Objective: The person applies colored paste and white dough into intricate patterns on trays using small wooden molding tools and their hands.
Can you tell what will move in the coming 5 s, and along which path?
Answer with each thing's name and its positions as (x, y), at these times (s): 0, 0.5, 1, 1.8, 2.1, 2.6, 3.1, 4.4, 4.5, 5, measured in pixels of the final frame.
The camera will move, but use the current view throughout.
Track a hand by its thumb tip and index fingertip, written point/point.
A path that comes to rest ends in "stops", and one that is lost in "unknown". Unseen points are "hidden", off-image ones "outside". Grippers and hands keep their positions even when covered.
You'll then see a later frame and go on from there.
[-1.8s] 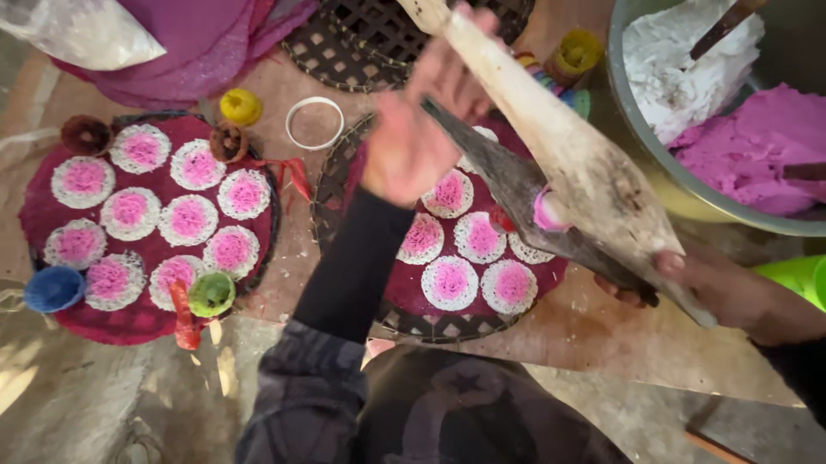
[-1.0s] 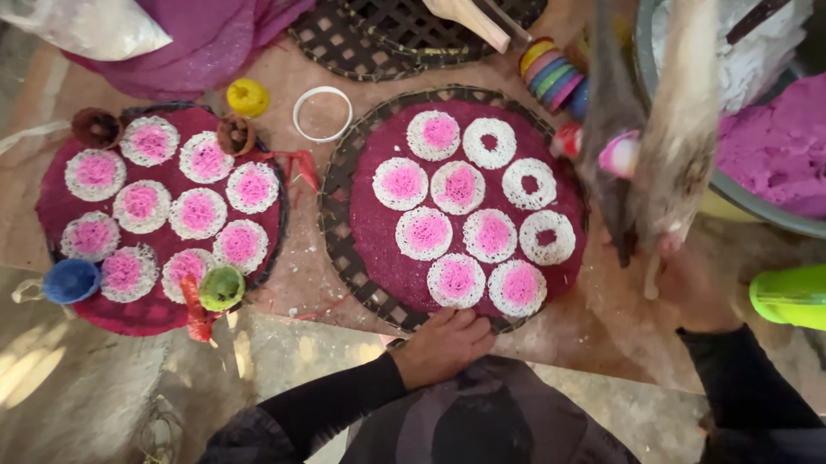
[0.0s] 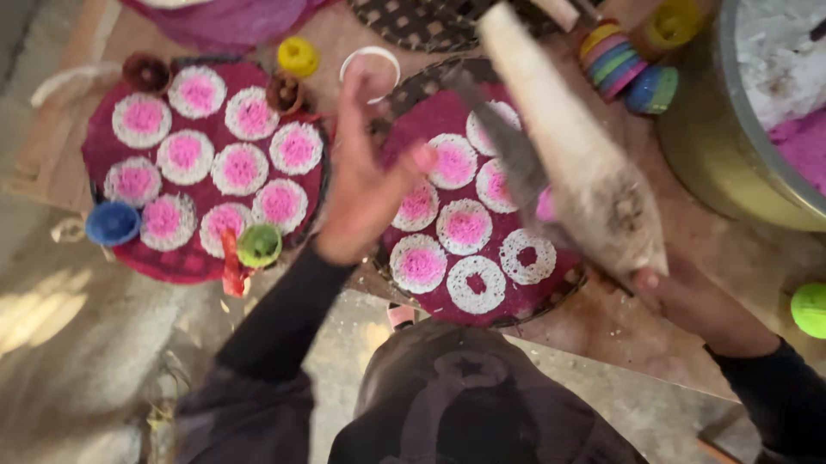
weathered wooden dough press: (583, 183) (490, 256) (473, 262) (560, 242) (560, 233) (564, 227) (635, 185) (709, 285) (719, 294) (748, 283)
left hand: (415, 157)/(367, 73) (316, 184)/(378, 200) (344, 202)/(373, 231) (414, 148)/(450, 186) (447, 145)/(467, 177) (449, 136)/(475, 171) (506, 76)/(530, 122) (454, 112)/(438, 116) (423, 149)/(406, 125) (388, 232)/(357, 198)
right hand: (643, 274)/(609, 237) (595, 266)/(581, 304) (561, 280)/(580, 303) (656, 259)/(646, 292) (638, 259)/(642, 292) (639, 257)/(639, 276) (704, 217)/(705, 234) (717, 355)/(775, 336) (708, 357)/(767, 361) (674, 269)/(704, 248)

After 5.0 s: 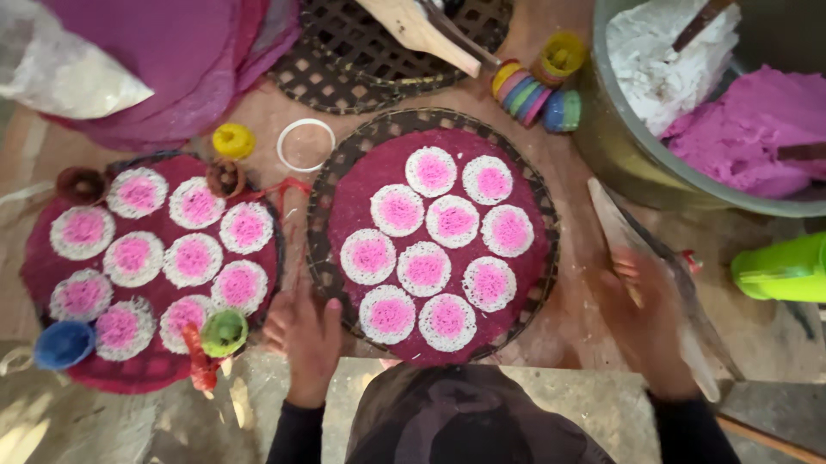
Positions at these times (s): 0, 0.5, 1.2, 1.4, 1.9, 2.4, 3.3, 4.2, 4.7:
weathered wooden dough press: (661, 286) (633, 265) stops
woven tray with pink and white crackers: (432, 238) (441, 246) (220, 258) (136, 285) (115, 303) (146, 284) stops
small pink plastic cup: (533, 104) hidden hidden hidden hidden (538, 121) (510, 125) (337, 247) (92, 299)
small blue plastic cup: hidden hidden hidden hidden hidden hidden hidden (294, 278) (59, 339)
small green plastic cup: (520, 94) (520, 94) (520, 94) (520, 94) (520, 94) (520, 94) (495, 118) (292, 322) (215, 407)
small blue plastic cup: hidden hidden hidden hidden hidden hidden hidden (189, 374) outside
left hand: (338, 305)/(301, 279) (327, 319)/(294, 301) (47, 430)/(21, 417) outside outside (280, 288)/(265, 263) (394, 288)/(392, 268) (179, 386)/(220, 338) outside/(116, 436)
right hand: (603, 282)/(623, 258) (556, 221)/(554, 210) (349, 185)/(344, 170) (261, 200)/(260, 187) (217, 217)/(220, 197) (506, 132)/(513, 113) (500, 105)/(497, 96) (202, 290)/(186, 288) outside

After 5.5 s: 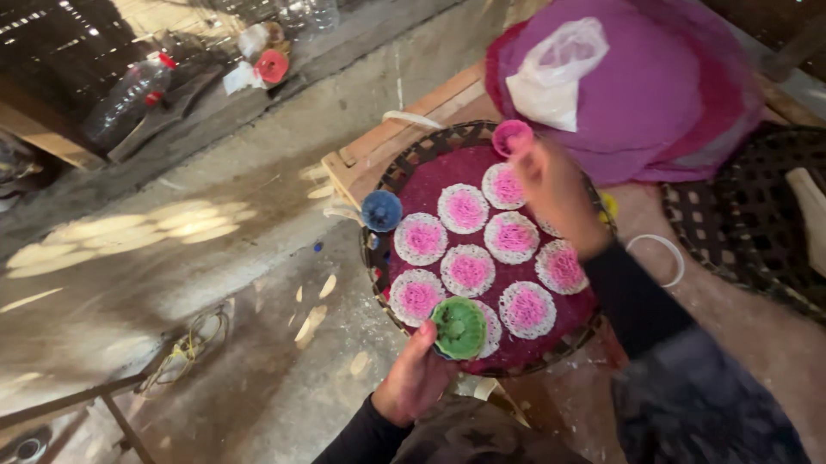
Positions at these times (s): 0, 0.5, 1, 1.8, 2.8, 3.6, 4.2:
pale wooden press plunger: (813, 219) (813, 219) (813, 219) (813, 219) outside outside outside
empty woven bamboo tray: (781, 213) (781, 213) (781, 213) (781, 213) outside outside outside
small pink plastic cup: (512, 138) (503, 121) stops
small green plastic cup: (458, 327) (578, 291) (610, 236) stops
small blue plastic cup: (484, 347) (527, 335) (535, 361) (520, 351) hidden hidden (518, 321)
left hand: (427, 322)/(467, 310) (507, 320)/(552, 336) (521, 341)/(566, 360) (577, 447)/outside outside outside outside
right hand: (516, 169)/(517, 158) (605, 279)/(600, 265) (650, 258)/(659, 240) (556, 344)/(559, 322) outside outside outside

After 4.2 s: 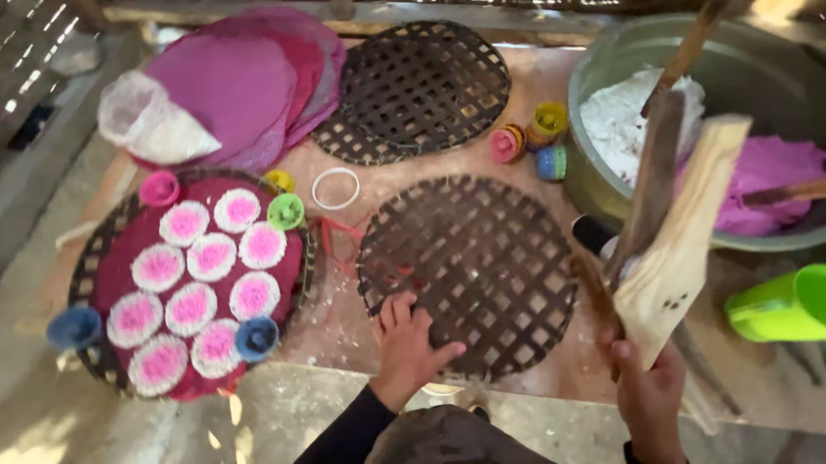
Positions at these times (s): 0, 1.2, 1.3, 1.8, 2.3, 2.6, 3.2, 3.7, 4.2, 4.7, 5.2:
pale wooden press plunger: (669, 271) hidden hidden (285, 373) (366, 384) (359, 375) (324, 367) (342, 380) (279, 394) (351, 326) (417, 290)
dark wooden press barrel with handles: (629, 247) hidden hidden hidden (388, 354) (396, 333) (412, 252) (403, 314) (350, 306) (345, 294) (339, 276)
empty woven bamboo tray: (467, 277) (357, 280) (357, 280) (357, 280) (357, 280) (357, 280) (357, 280) hidden hidden hidden hidden
round purple mesh sheet: (219, 93) (219, 93) (198, 95) (214, 103) (261, 39) (388, 121) (436, 269) (449, 268) stops
white plastic ring: (336, 188) (336, 188) (336, 188) (336, 188) (336, 188) (336, 188) (336, 188) (336, 188) (347, 184) (413, 313) (413, 313)
left hand: (463, 346)/(428, 315) (281, 350)/(277, 329) (266, 356)/(263, 340) (254, 369)/(255, 355) (256, 387)/(258, 370) (289, 375)/(290, 358) (327, 354)/(338, 329) (348, 366)/(359, 348) (344, 390)/(328, 361) (385, 343)/(391, 320) (433, 317)/(428, 279)
right hand: (620, 339)/(614, 330) (200, 129)/(198, 117) (170, 122)/(165, 112) (213, 92)/(211, 90) outside (440, 165)/(439, 159) (535, 297)/(524, 285) (395, 204)/(383, 192) (358, 210)/(355, 203) (485, 277)/(469, 260) (475, 338)/(473, 303)

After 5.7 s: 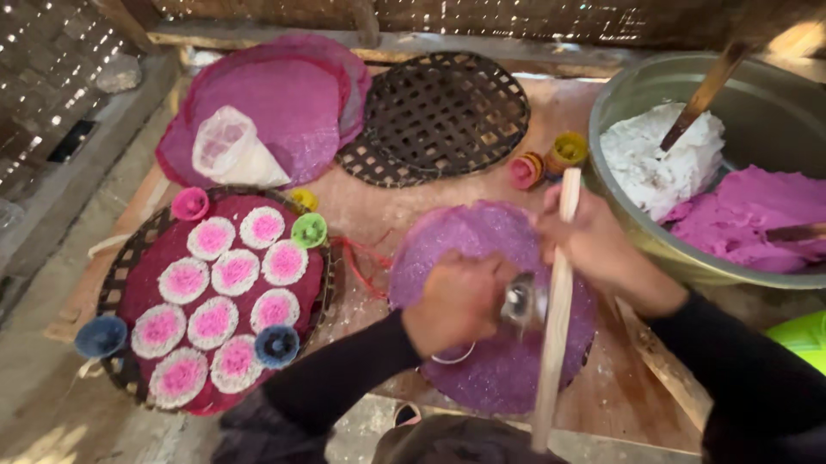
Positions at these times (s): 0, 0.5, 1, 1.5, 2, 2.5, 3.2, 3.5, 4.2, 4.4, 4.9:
pale wooden press plunger: (558, 309) (563, 297) (656, 327) (536, 253) (475, 235) (463, 234) (475, 227) (472, 218) (450, 222) (451, 219) (474, 173)
dark wooden press barrel with handles: (527, 303) (502, 308) (460, 298) (469, 324) (500, 318) (487, 303) (505, 305) (497, 294) (474, 303) (475, 295) (524, 220)
wooden spatula: (703, 97) (703, 97) (703, 97) (703, 97) (703, 97) (703, 97) (764, 125) outside (743, 119) (720, 144) (696, 192)
left hand: (495, 315)/(508, 284) (482, 344)/(493, 313) (469, 329)/(474, 295) (514, 310)/(498, 273) (506, 275)/(470, 249) (495, 281)/(458, 245) (468, 263)/(428, 236) (468, 266)/(432, 240) (449, 262)/(427, 246) (449, 253)/(434, 241) (516, 197)/(482, 183)
right hand: (538, 216)/(541, 208) (538, 296)/(548, 282) (668, 308)/(684, 304) (611, 236)/(584, 244) (491, 328)/(511, 285) (511, 332)/(498, 300) (704, 138)/(714, 139) (744, 114)/(747, 123) (690, 133)/(683, 134) (667, 154)/(660, 153) (729, 225)/(707, 218)

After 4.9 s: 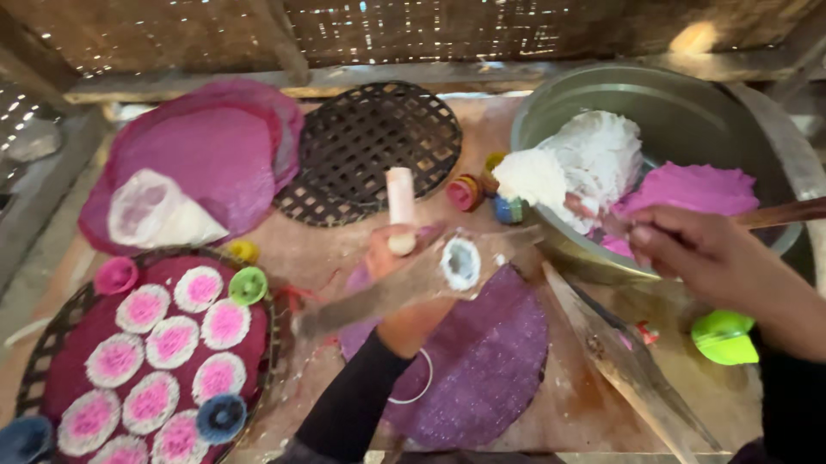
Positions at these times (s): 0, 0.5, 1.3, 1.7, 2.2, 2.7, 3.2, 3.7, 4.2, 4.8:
pale wooden press plunger: (401, 226) (402, 231) (362, 246) (380, 239) (441, 363) (605, 328) (512, 355) (498, 312) (475, 345) (481, 368)
dark wooden press barrel with handles: (458, 263) (467, 274) (436, 276) (319, 292) (281, 331) (389, 301) (463, 394) (444, 354) (439, 387) (427, 397)
wooden spatula: (600, 219) (568, 275) (483, 320) (611, 178) (618, 202) (618, 202) (618, 202) (618, 202) hidden hidden
left hand: (447, 242)/(410, 235) (459, 261)/(451, 241) (427, 255)/(389, 252) (364, 297)/(319, 264) (324, 360)/(322, 333) (381, 296)/(393, 278) (486, 417)/(468, 374) (446, 405)/(418, 330) (230, 405)/(306, 312) (227, 452)/(281, 406)
right hand: (639, 240)/(622, 234) (591, 285)/(600, 280) (512, 356)/(515, 337) (626, 191)/(632, 200) (507, 267)/(506, 258) (602, 339)/(554, 302) (514, 437)/(517, 309) (556, 353)/(540, 359) (547, 334)/(553, 343) (595, 357)/(563, 345)

